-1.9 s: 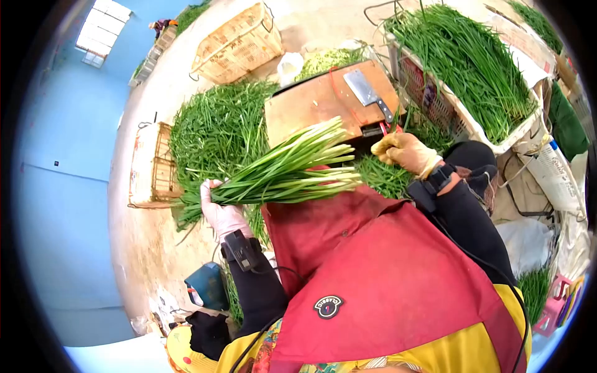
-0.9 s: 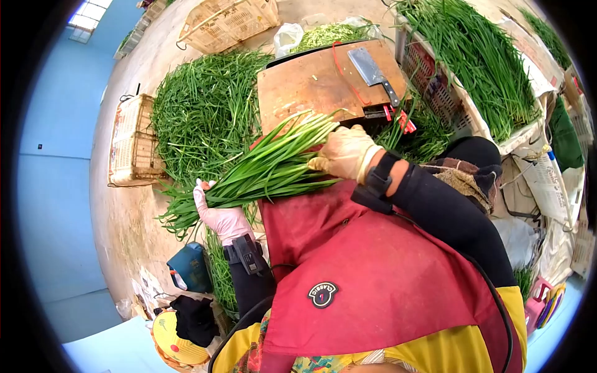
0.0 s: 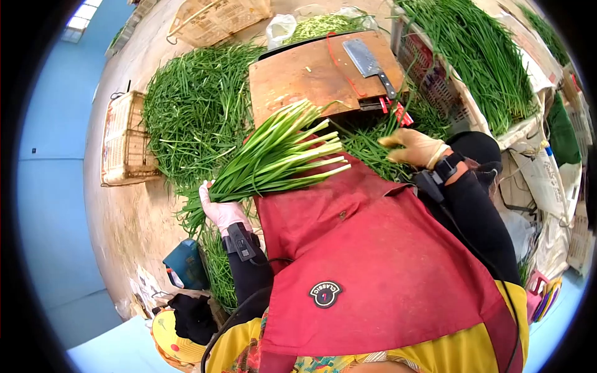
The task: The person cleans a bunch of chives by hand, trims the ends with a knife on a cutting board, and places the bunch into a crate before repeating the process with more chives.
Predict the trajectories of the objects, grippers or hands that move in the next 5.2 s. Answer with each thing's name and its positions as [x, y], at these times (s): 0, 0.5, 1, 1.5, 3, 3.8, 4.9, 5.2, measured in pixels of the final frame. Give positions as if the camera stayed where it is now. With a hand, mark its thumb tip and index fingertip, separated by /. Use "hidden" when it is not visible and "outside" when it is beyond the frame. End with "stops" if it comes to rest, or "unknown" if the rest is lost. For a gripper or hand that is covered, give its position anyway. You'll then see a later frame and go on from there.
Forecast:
bunch of green chives: [266, 160] [264, 159] [264, 162] [263, 159] [257, 168] [256, 168] [300, 201] [304, 198]
left hand: [200, 184]/[207, 180] [201, 183]/[210, 177] [199, 182]/[206, 179] [203, 187]/[211, 182] [195, 192]/[202, 186] [190, 191]/[196, 188] [271, 236]/[283, 221] [239, 264]/[252, 244]
right hand: [391, 155]/[382, 138] [322, 155]/[316, 150] [341, 143]/[343, 147] [351, 158]/[353, 159] [323, 177]/[319, 182] [320, 155]/[316, 149] [368, 137]/[340, 133] [354, 119]/[337, 122]

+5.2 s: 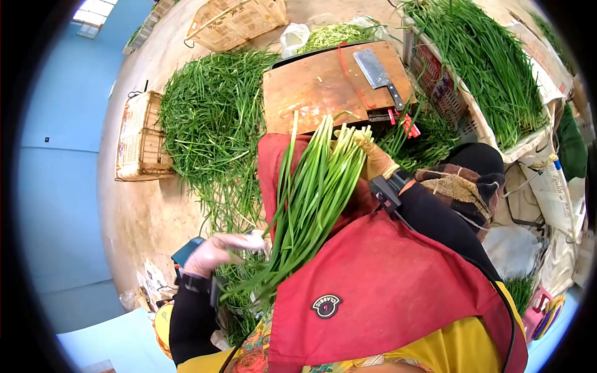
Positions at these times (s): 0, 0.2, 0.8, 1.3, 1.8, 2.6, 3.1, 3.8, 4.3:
bunch of green chives: [306, 205] [310, 196] [320, 177] [337, 176] [343, 178] [351, 181] [356, 180] [356, 184] [352, 180]
left hand: [241, 262]/[255, 245] [223, 193]/[231, 175] [316, 176]/[309, 147] [339, 194]/[350, 176] [336, 190]/[347, 171] [348, 188]/[354, 169] [351, 186]/[357, 170] [352, 184]/[361, 166] [345, 179]/[353, 169]
right hand: [357, 131]/[341, 134] [352, 125]/[334, 126] [333, 117]/[306, 115] [397, 103]/[349, 107] [388, 101]/[349, 107] [377, 125]/[368, 108] [376, 125]/[375, 93] [375, 129]/[369, 132] [382, 174]/[372, 159]

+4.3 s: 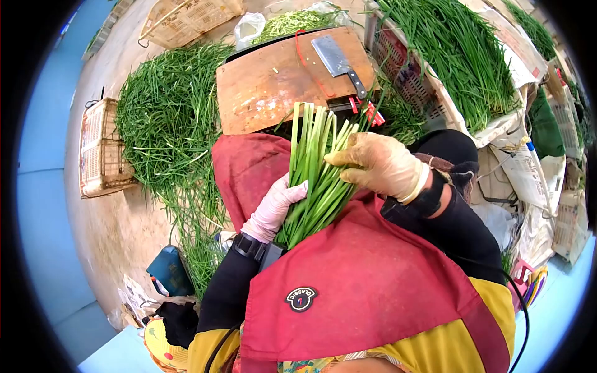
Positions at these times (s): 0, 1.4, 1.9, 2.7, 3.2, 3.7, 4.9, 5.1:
bunch of green chives: [315, 182] [317, 181] [308, 186] [318, 178] [313, 174] [304, 174] [308, 175] [302, 173]
left hand: [307, 183]/[316, 168] [308, 179]/[319, 164] [297, 174]/[314, 165] [320, 200]/[317, 163] [320, 198]/[315, 164] [303, 196]/[301, 168] [312, 201]/[306, 163] [303, 199]/[297, 163]
right hand: [347, 175]/[335, 159] [356, 166]/[343, 151] [327, 186]/[320, 178] [410, 125]/[403, 121] [338, 165]/[343, 173] [459, 88]/[455, 87] [350, 127]/[353, 123] [426, 87]/[427, 86]

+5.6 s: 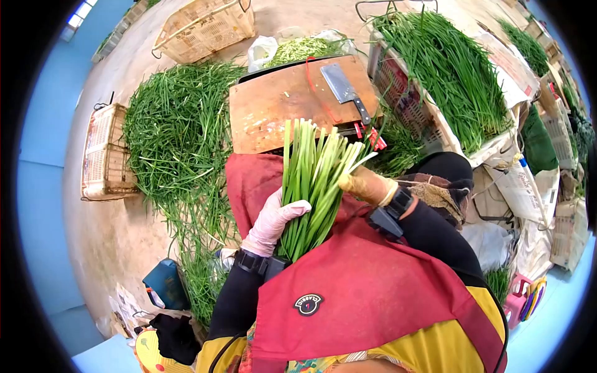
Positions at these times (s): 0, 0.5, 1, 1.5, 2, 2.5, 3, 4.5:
bunch of green chives: [312, 188] [320, 194] [329, 193] [326, 193] [322, 193] [325, 192] [328, 193] [333, 195]
left hand: [307, 207]/[307, 183] [309, 210]/[317, 187] [329, 220]/[327, 184] [325, 217]/[322, 182] [322, 221]/[320, 185] [323, 219]/[321, 185] [324, 219]/[322, 186] [328, 221]/[331, 192]
right hand: [342, 181]/[314, 159] [344, 192]/[330, 178] [368, 165]/[369, 157] [369, 168]/[366, 161] [356, 160]/[363, 162] [385, 153]/[378, 142] [373, 186]/[365, 185] [401, 196]/[402, 189]

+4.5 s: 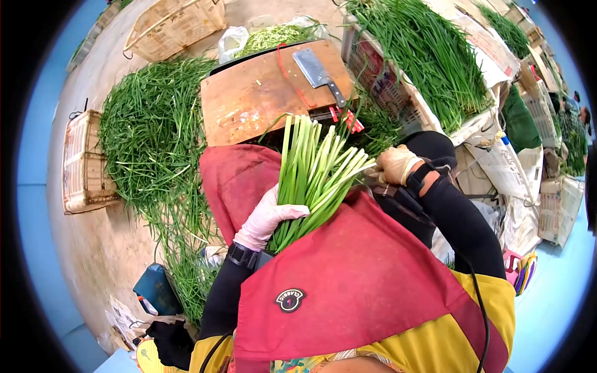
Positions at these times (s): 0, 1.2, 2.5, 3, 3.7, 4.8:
bunch of green chives: [311, 181] [329, 194] [312, 195] [310, 194] [315, 193] [319, 192]
left hand: [307, 209]/[308, 178] [332, 219]/[333, 187] [312, 214]/[314, 185] [314, 218]/[315, 185] [316, 218]/[318, 187] [315, 213]/[316, 183]
right hand: [383, 178]/[382, 170] [334, 163]/[329, 130] [342, 178]/[325, 165] [329, 177]/[319, 170] [345, 157]/[338, 150] [345, 170]/[329, 143]

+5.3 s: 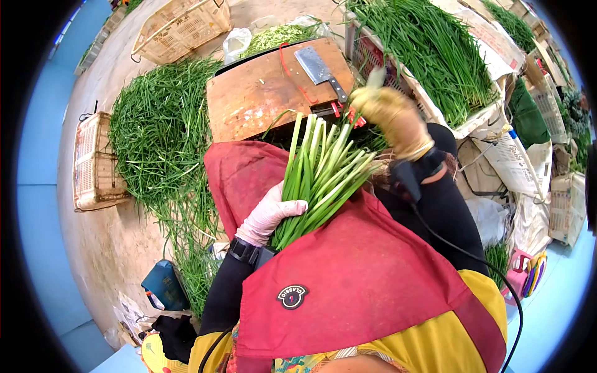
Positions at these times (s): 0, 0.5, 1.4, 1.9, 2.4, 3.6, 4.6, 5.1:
bunch of green chives: [317, 181] [309, 177] [305, 201] [284, 223] [299, 213] [219, 22] [234, 42] [256, 81]
left hand: [308, 203]/[313, 174] [297, 199]/[302, 172] [301, 166]/[307, 162] [359, 153]/[333, 141] [370, 171]/[391, 68] [231, 39]/[203, 14] [226, 53]/[225, 33] [283, 87]/[274, 54]
right hand: [365, 101]/[359, 96] [393, 164]/[388, 157] [311, 131]/[301, 109] [290, 148]/[288, 124] [358, 79]/[342, 58] outside [293, 104]/[286, 98] [300, 98]/[293, 91]

